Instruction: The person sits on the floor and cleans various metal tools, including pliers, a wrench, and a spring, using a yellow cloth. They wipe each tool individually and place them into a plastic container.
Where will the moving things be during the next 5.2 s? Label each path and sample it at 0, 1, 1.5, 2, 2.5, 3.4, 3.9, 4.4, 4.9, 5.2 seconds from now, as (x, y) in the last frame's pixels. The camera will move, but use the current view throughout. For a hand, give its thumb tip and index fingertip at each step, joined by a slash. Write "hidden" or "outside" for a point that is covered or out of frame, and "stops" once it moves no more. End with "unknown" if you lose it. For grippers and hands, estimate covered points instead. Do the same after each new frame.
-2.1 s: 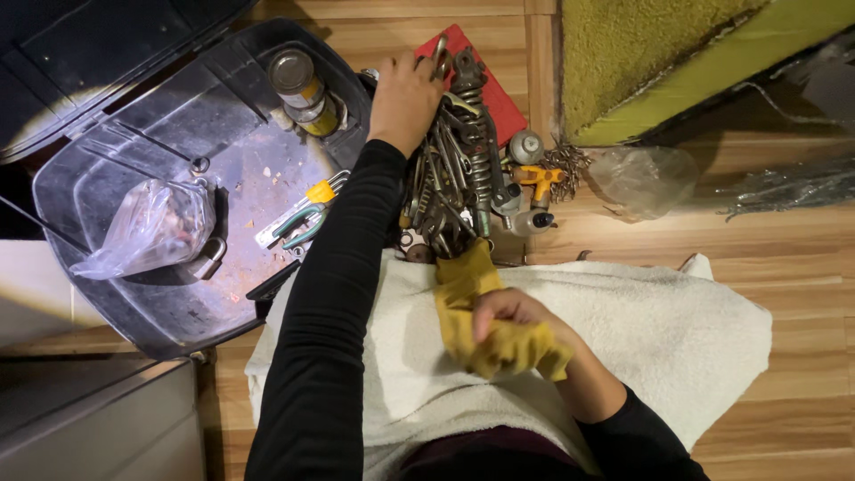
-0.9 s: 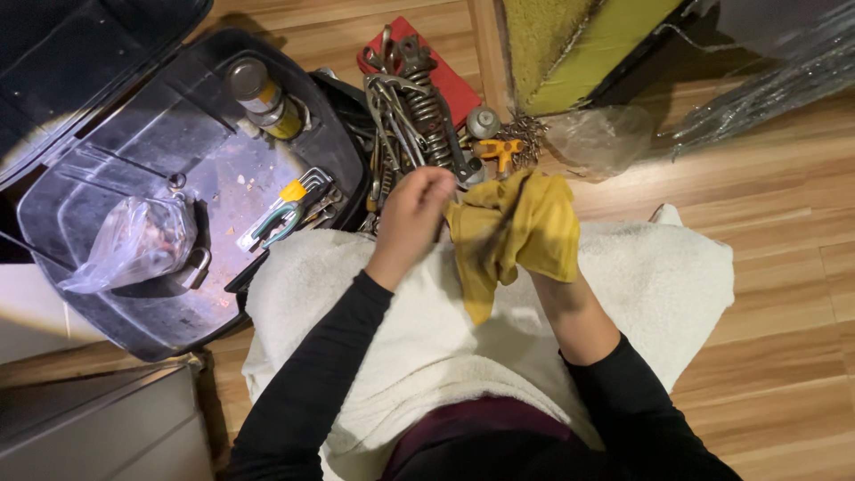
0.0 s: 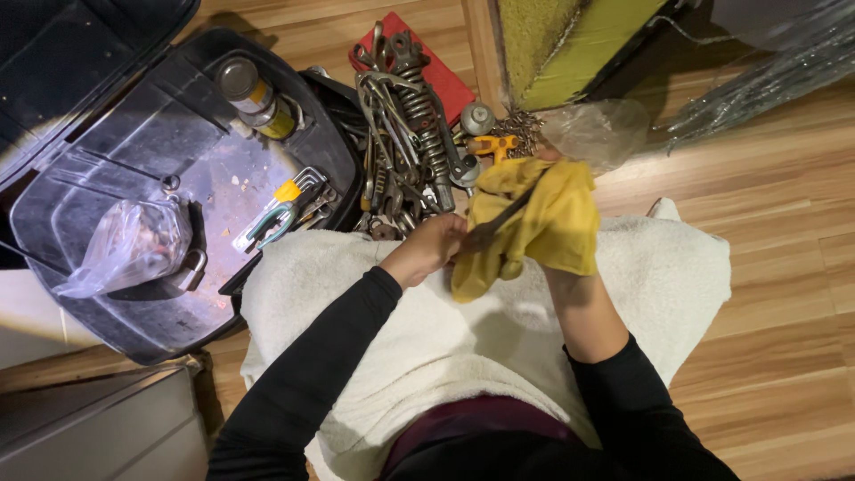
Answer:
yellow cloth: (532, 224) (524, 221) (526, 227) (507, 239) (524, 233) (521, 227) (514, 221) (513, 230) (519, 230) (508, 232)
dark open-end wrench: (502, 218) (505, 219) (501, 201) (496, 187) (505, 190) (510, 189) (485, 174) (488, 176) (525, 171) (526, 162)
left hand: (466, 238)/(476, 237) (444, 194)/(472, 196) (490, 222)/(475, 237) (476, 212)/(465, 236) (486, 232)/(472, 239) (478, 232)/(473, 214) (468, 222)/(467, 216) (475, 225)/(461, 227) (477, 226)/(460, 244) (441, 201)/(451, 218)
right hand: (539, 174)/(556, 154) (526, 193)/(543, 168) (551, 167)/(518, 161) (474, 209)/(470, 191) (517, 203)/(501, 170) (478, 232)/(482, 188) (468, 202)/(480, 180) (470, 215)/(475, 183) (512, 210)/(499, 187) (514, 198)/(510, 191)

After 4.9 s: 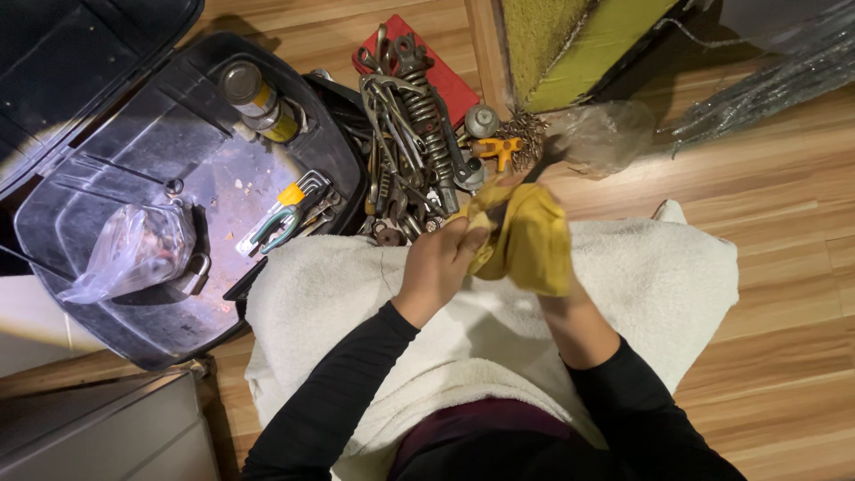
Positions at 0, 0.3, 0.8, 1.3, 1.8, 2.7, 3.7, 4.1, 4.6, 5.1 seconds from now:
yellow cloth: (525, 235) (513, 237) (471, 234) (467, 221) (477, 245) (479, 233) (468, 241) (411, 294) (375, 314) (363, 308)
dark open-end wrench: (530, 176) (531, 167) (495, 185) (461, 201) (472, 188) (475, 186) (403, 229) (370, 249) (174, 192) hidden
left hand: (483, 231)/(466, 249) (446, 206)/(456, 222) (460, 207)/(471, 199) (458, 209)/(453, 203) (469, 216)/(456, 214) (474, 219)/(472, 196) (458, 247)/(453, 222) (375, 268)/(382, 254) (179, 204)/(189, 191) (281, 203)/(265, 183)
right hand: (518, 215)/(505, 192) (520, 203)/(515, 196) (477, 220)/(472, 231) (481, 221)/(476, 226) (480, 221)/(469, 228) (492, 209)/(487, 200) (484, 216)/(481, 216) (419, 280)/(421, 281) (335, 354)/(331, 341) (328, 339)/(319, 323)

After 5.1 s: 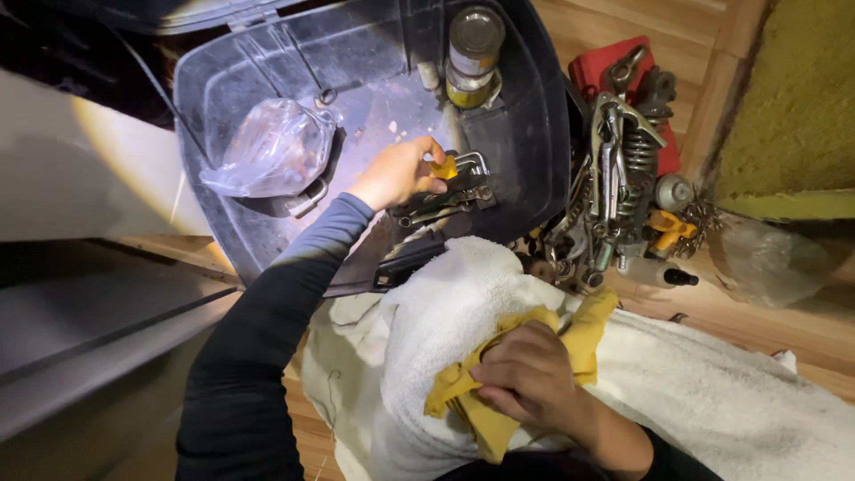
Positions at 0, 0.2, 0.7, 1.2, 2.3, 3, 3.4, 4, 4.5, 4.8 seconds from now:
yellow cloth: (514, 367) (510, 353) (530, 353) (546, 400) stops
yellow T-handle tool: (671, 228) (671, 228) (671, 228) (671, 228) (672, 227) (750, 245) (718, 274) (646, 262) (636, 250) (644, 259)
small clear spray bottle with black cap: (653, 273) (653, 273) (653, 273) (653, 273) (653, 273) (653, 273) (653, 273) (651, 281) (721, 295) (736, 347)
left hand: (444, 188)/(438, 159) (442, 190)/(436, 170) (453, 183)/(441, 178) (530, 202)/(510, 189) (720, 304)/(749, 276) (690, 276)/(704, 243) (704, 290)/(703, 270) (633, 260)/(632, 262) (620, 251)/(621, 251) (628, 256)/(631, 255)
right hand: (474, 388)/(478, 373) (472, 383)/(477, 364) (476, 385)/(473, 364) (555, 418)/(551, 392) (693, 251)/(699, 222) (783, 262)/(787, 241) (751, 306)/(771, 279) (650, 308)/(663, 269) (708, 291)/(762, 248) (682, 335)/(777, 303)

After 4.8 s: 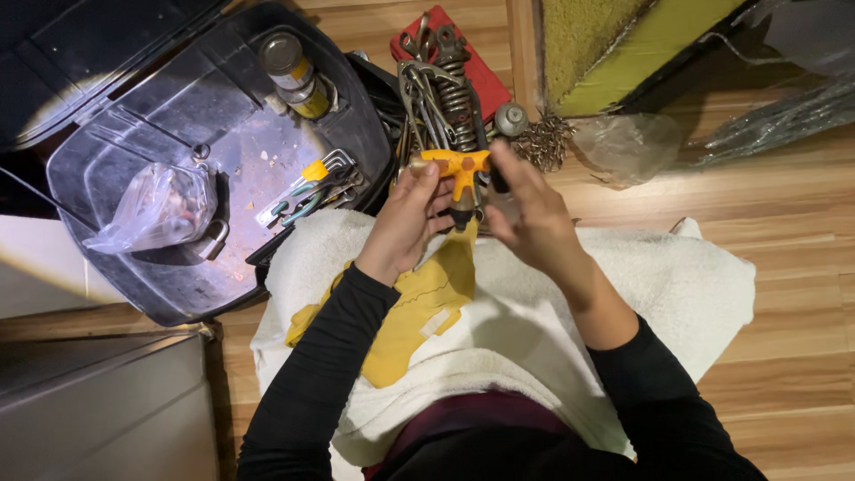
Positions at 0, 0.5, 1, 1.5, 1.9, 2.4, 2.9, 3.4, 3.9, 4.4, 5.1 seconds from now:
yellow cloth: (417, 301) (417, 301) (417, 301) (417, 301) (417, 301) (417, 301) (479, 259) (532, 206) (547, 208) (532, 213) (520, 237)
yellow T-handle tool: (462, 167) (461, 165) (452, 159) (452, 157) (451, 157) (451, 144) (479, 134) (501, 180) (521, 192) (516, 188) (520, 203)
small clear spray bottle with black cap: (504, 194) (503, 199) (506, 198) (534, 174) (524, 179) (535, 178) stops
left hand: (431, 166)/(446, 167) (429, 164)/(447, 165) (418, 161)/(436, 162) (418, 161)/(435, 161) (418, 159)/(434, 162) (416, 147)/(432, 149) (439, 135)/(459, 135) (478, 182)/(485, 166) (509, 206)/(503, 183) (505, 202)/(498, 179) (488, 192)/(497, 187)
right hand: (489, 208)/(505, 147) (493, 203)/(492, 154) (496, 209)/(497, 162) (532, 165)/(546, 143) (516, 186)/(529, 166) (465, 258)/(486, 274) (562, 196)/(529, 178) (522, 191)/(502, 174) (534, 195)/(531, 186) (514, 206)/(509, 184) (514, 221)/(487, 206)

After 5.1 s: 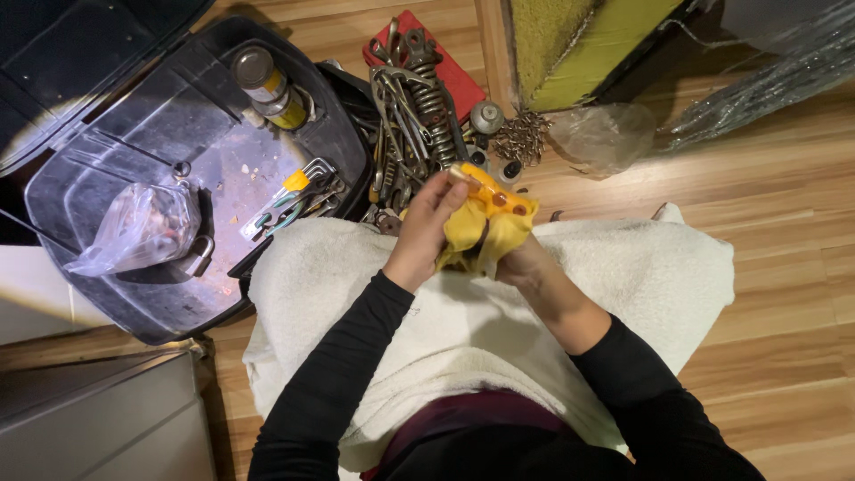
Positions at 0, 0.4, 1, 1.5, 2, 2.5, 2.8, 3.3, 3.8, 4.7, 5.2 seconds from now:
yellow cloth: (484, 230) (500, 219) (478, 217) (480, 223) (482, 232) (482, 232) (472, 232) (479, 229) (493, 198) (511, 186) (517, 196)
yellow T-handle tool: (492, 198) (496, 178) (503, 181) (480, 186) (481, 191) (480, 194) (473, 186) (481, 188) (464, 174) (486, 192) (497, 199)
left hand: (457, 188)/(468, 183) (500, 245)/(473, 214) (440, 185)/(455, 183) (462, 220)/(472, 210) (465, 219)/(474, 202) (464, 218)/(469, 196) (457, 210)/(471, 203) (457, 212)/(469, 191) (480, 218)/(457, 193) (454, 218)/(469, 187) (470, 225)/(486, 201)
right hand: (486, 216)/(461, 202) (502, 198)/(500, 183) (497, 195)/(481, 179) (492, 201)/(474, 191) (488, 205)/(468, 204) (484, 205)/(463, 209) (478, 212)/(458, 215) (495, 201)/(476, 196) (483, 198)/(470, 180) (503, 187)/(490, 162) (505, 199)/(502, 170)

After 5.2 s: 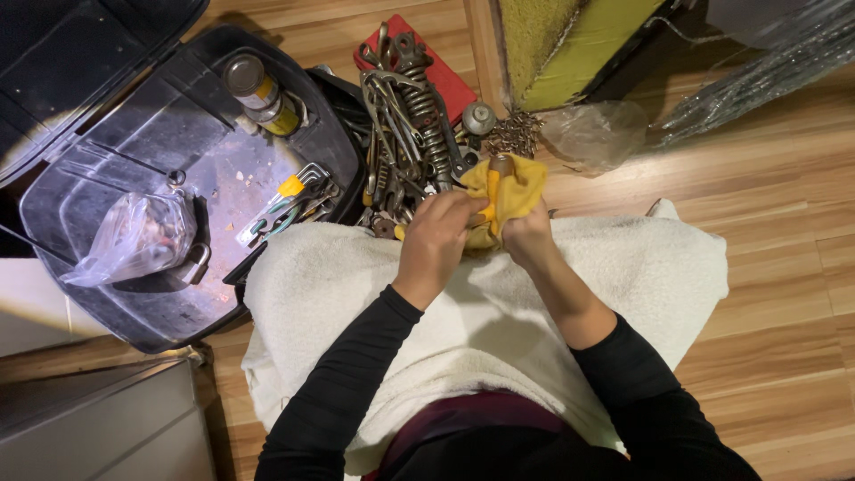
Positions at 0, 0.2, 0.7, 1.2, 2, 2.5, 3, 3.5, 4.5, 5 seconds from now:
yellow cloth: (510, 194) (520, 187) (511, 190) (525, 179) (527, 188) (535, 188) (519, 196) (509, 190) (521, 172) (421, 255)
yellow T-handle tool: (492, 198) (498, 211) (495, 202) (497, 205) (498, 223) (490, 221) (498, 208) (511, 221) (468, 193) (274, 164)
left hand: (465, 224)/(481, 200) (460, 227)/(478, 202) (475, 226)/(486, 199) (486, 227)/(459, 195) (511, 246)/(503, 212) (463, 204)/(463, 177) (463, 200)/(484, 215) (492, 245)/(481, 205) (473, 228)/(467, 208) (277, 200)/(263, 174)
right hand: (500, 199)/(496, 170) (501, 195)/(501, 170) (497, 196)/(493, 172) (534, 165)/(511, 155) (538, 171)/(515, 171) (533, 179)/(505, 165) (504, 203)/(508, 169) (523, 188)/(513, 179) (513, 185)/(500, 168) (426, 287)/(421, 240)

